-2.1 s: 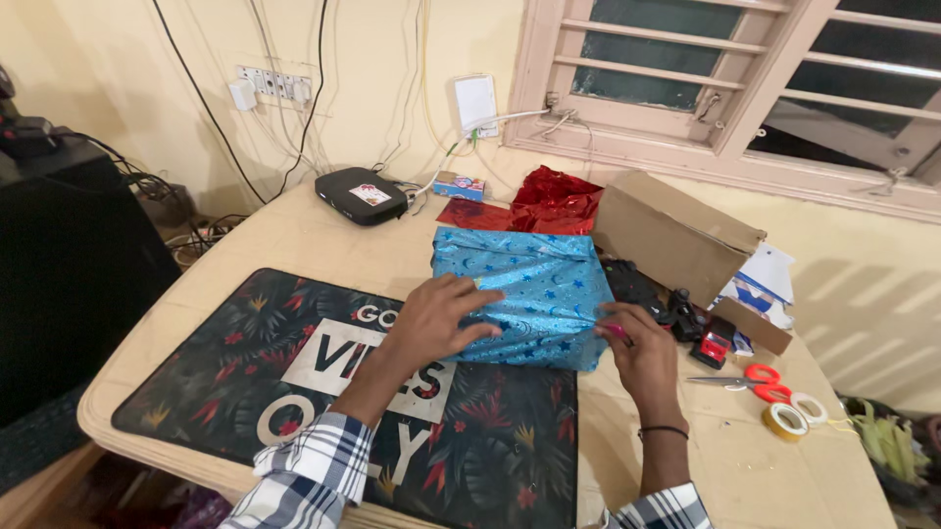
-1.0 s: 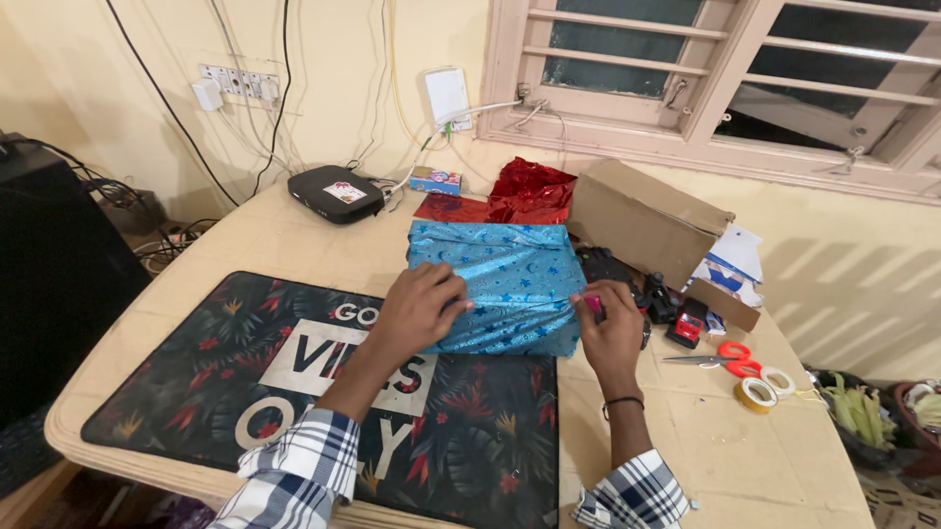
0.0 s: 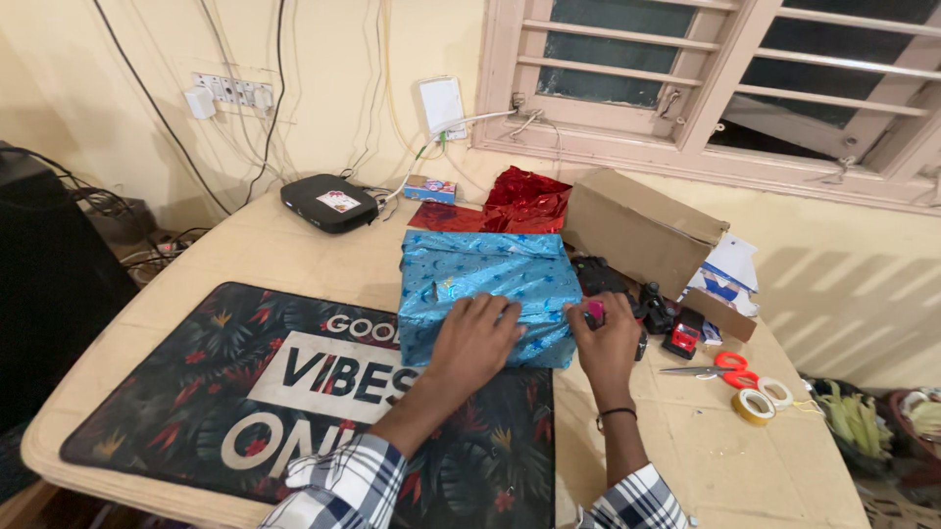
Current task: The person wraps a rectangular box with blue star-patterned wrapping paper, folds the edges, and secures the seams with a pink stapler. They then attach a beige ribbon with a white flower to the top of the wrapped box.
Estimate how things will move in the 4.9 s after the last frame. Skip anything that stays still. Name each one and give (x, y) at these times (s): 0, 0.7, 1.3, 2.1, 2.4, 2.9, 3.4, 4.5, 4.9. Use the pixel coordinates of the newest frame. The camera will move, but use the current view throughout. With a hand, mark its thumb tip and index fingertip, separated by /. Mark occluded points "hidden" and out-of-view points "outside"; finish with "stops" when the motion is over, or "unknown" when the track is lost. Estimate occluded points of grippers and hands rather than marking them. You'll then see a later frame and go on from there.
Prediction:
pink stapler: (594, 312) (583, 313) (580, 313) (584, 310) (555, 335) (566, 333) (557, 339) (585, 331) (598, 324)
left hand: (523, 331)/(517, 306) (510, 314)/(531, 309) (514, 313)/(520, 302) (526, 350)/(539, 312) (525, 348)/(533, 318) (489, 330)/(482, 294) (448, 315)/(445, 287) (387, 295)/(365, 287) (473, 348)/(423, 288)
right hand: (568, 306)/(583, 311) (565, 307)/(573, 289) (562, 307)/(568, 298) (566, 302)/(571, 294) (553, 331)/(543, 310) (551, 325)/(545, 312) (539, 341)/(541, 310) (556, 319)/(589, 290) (573, 315)/(595, 296)

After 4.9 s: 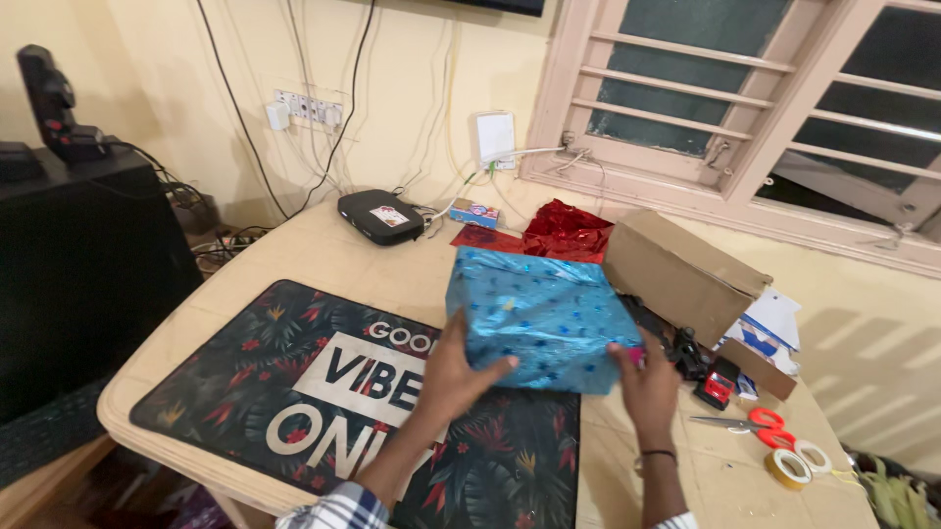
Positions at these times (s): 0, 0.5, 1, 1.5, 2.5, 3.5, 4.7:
box wrapped in blue star-patterned paper: (538, 320) (574, 297) (554, 293) (545, 270) (566, 282) (553, 271) (553, 271)
pink stapler: (634, 356) (645, 413) (633, 411) (597, 418) (593, 412) (620, 387) (590, 346)
left hand: (515, 361)/(472, 300) (576, 379)/(559, 310) (512, 330)/(491, 281) (506, 254)/(469, 224) (542, 282)/(553, 214) (529, 238)/(522, 220) (555, 307)/(553, 304)
right hand: (610, 344)/(633, 328) (678, 344)/(672, 337) (656, 339)/(649, 332) (618, 343)/(616, 340) (594, 345)/(586, 330) (593, 356)/(601, 346) (573, 319)/(579, 321)

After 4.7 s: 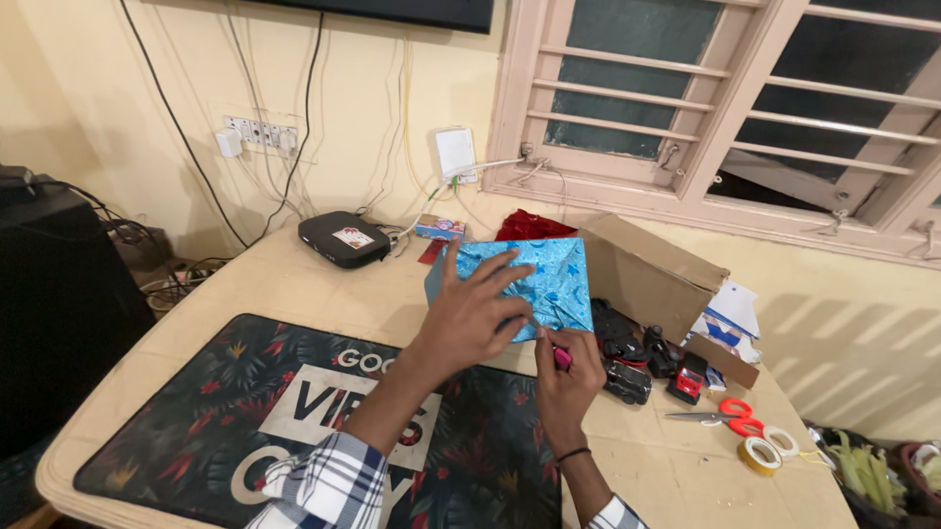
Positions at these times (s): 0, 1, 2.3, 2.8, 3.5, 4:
box wrapped in blue star-patterned paper: (518, 287) (519, 280) (502, 264) (499, 262) (498, 254) (495, 255)
pink stapler: (562, 359) (543, 358) (544, 377) (534, 372) (555, 353) (557, 341)
left hand: (523, 323)/(521, 320) (520, 333)/(533, 317) (528, 289)/(538, 264) (515, 293)/(506, 288) (510, 286)/(511, 278) (506, 286)/(509, 276)
right hand: (542, 332)/(549, 335) (537, 345)/(532, 323) (542, 355)/(576, 306) (536, 356)/(531, 343) (574, 337)/(582, 308) (569, 359)/(563, 309)

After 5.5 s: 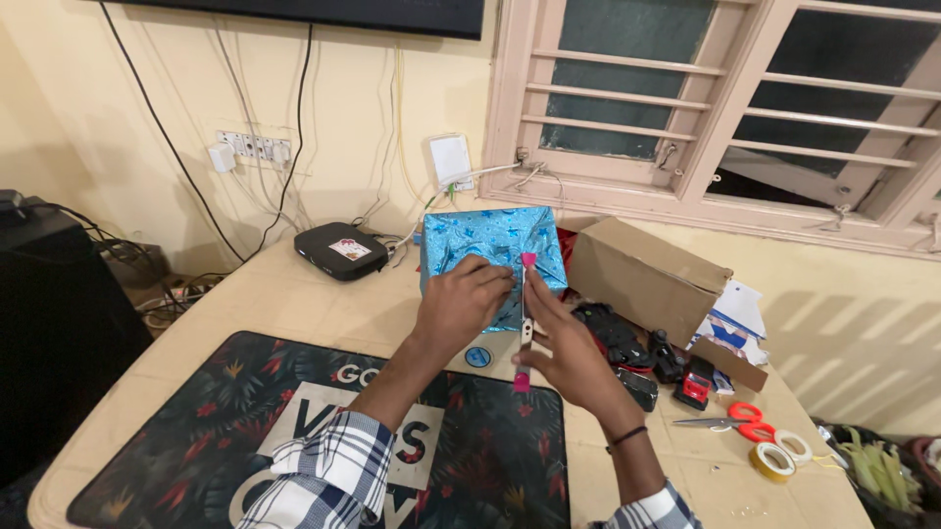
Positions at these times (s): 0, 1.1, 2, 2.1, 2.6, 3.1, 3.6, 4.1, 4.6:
box wrapped in blue star-patterned paper: (493, 264) (493, 266) (494, 267) (494, 267) (489, 271) (492, 270) (476, 270) (461, 338) (456, 358)
pink stapler: (526, 319) (536, 288) (523, 287) (523, 287) (532, 307) (534, 310) (602, 361) (576, 393) (578, 396)
left hand: (505, 295)/(509, 281) (501, 300)/(507, 287) (501, 305)/(503, 295) (501, 305)/(504, 295) (518, 320)/(524, 279) (513, 308)/(525, 284) (462, 311)/(476, 295) (441, 430)/(453, 412) (461, 477)/(457, 450)
right hand: (514, 362)/(520, 283) (529, 317)/(540, 285) (525, 318)/(530, 290) (526, 319)/(530, 291) (532, 322)/(533, 299) (532, 325)/(539, 304) (592, 372)/(607, 349) (571, 404)/(579, 381) (575, 405)/(585, 390)

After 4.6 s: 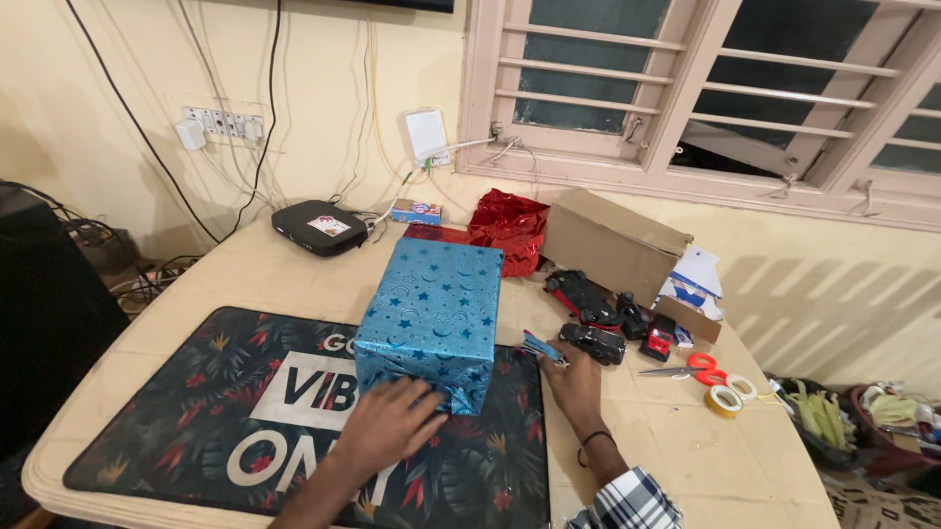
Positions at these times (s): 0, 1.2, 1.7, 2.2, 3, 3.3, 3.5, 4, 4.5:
pink stapler: (545, 350) (525, 358) (543, 370) (537, 359) (532, 356) (543, 359) stops
beige ribbon with white flower: hidden hidden hidden (539, 259) (572, 247) (564, 310) (555, 328) (568, 313) (541, 308)
left hand: (441, 421)/(437, 398) (556, 390)/(559, 373) (526, 354)/(515, 325) (525, 348)/(512, 319) (524, 343)/(507, 309) (531, 349)/(517, 308) (534, 350)/(522, 312) (559, 340)/(543, 295) (551, 323)/(529, 298)
right hand: (542, 357)/(551, 344) (551, 354)/(550, 331) (541, 285)/(544, 275) (550, 272)/(548, 267) (615, 237)/(611, 237) (607, 312)/(605, 313) (598, 322)/(593, 324) (608, 312)/(608, 314) (614, 315)/(618, 317)

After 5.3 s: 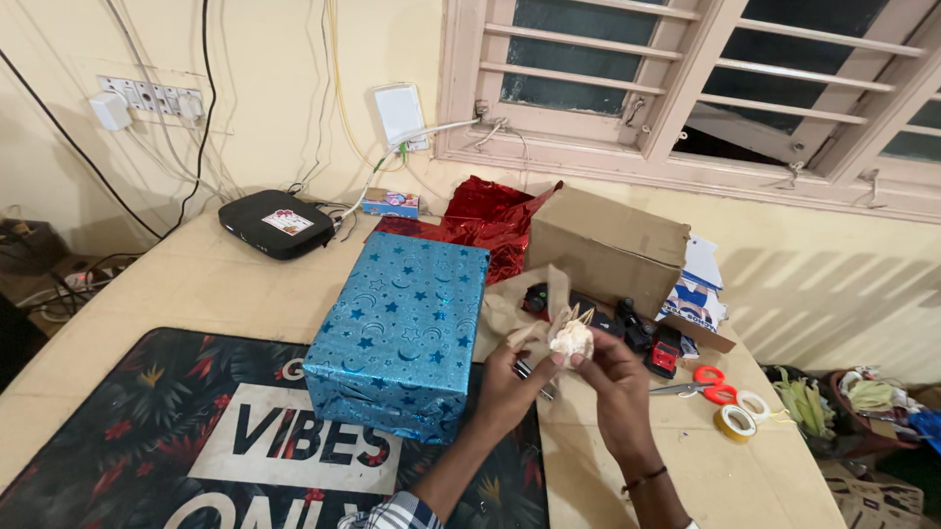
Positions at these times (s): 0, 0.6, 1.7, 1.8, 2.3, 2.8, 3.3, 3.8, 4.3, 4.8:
beige ribbon with white flower: (565, 336) (552, 341) (539, 350) (544, 354) (549, 335) (552, 341) (557, 343) (563, 344) (581, 347) (549, 318)
left hand: (557, 357)/(546, 331) (553, 356)/(557, 345) (525, 334)/(538, 340) (527, 333)/(542, 338) (547, 354)/(545, 331) (547, 362)/(560, 349) (560, 357)/(558, 345) (555, 354)/(542, 339) (555, 356)/(532, 332) (547, 347)/(539, 314)
right hand: (579, 356)/(583, 328) (557, 366)/(590, 326) (551, 378)/(560, 360) (558, 374)/(565, 361) (560, 372)/(562, 365) (566, 359)/(577, 345) (570, 361)/(568, 351) (573, 358)/(574, 348) (590, 354)/(607, 354) (550, 381)/(550, 364)

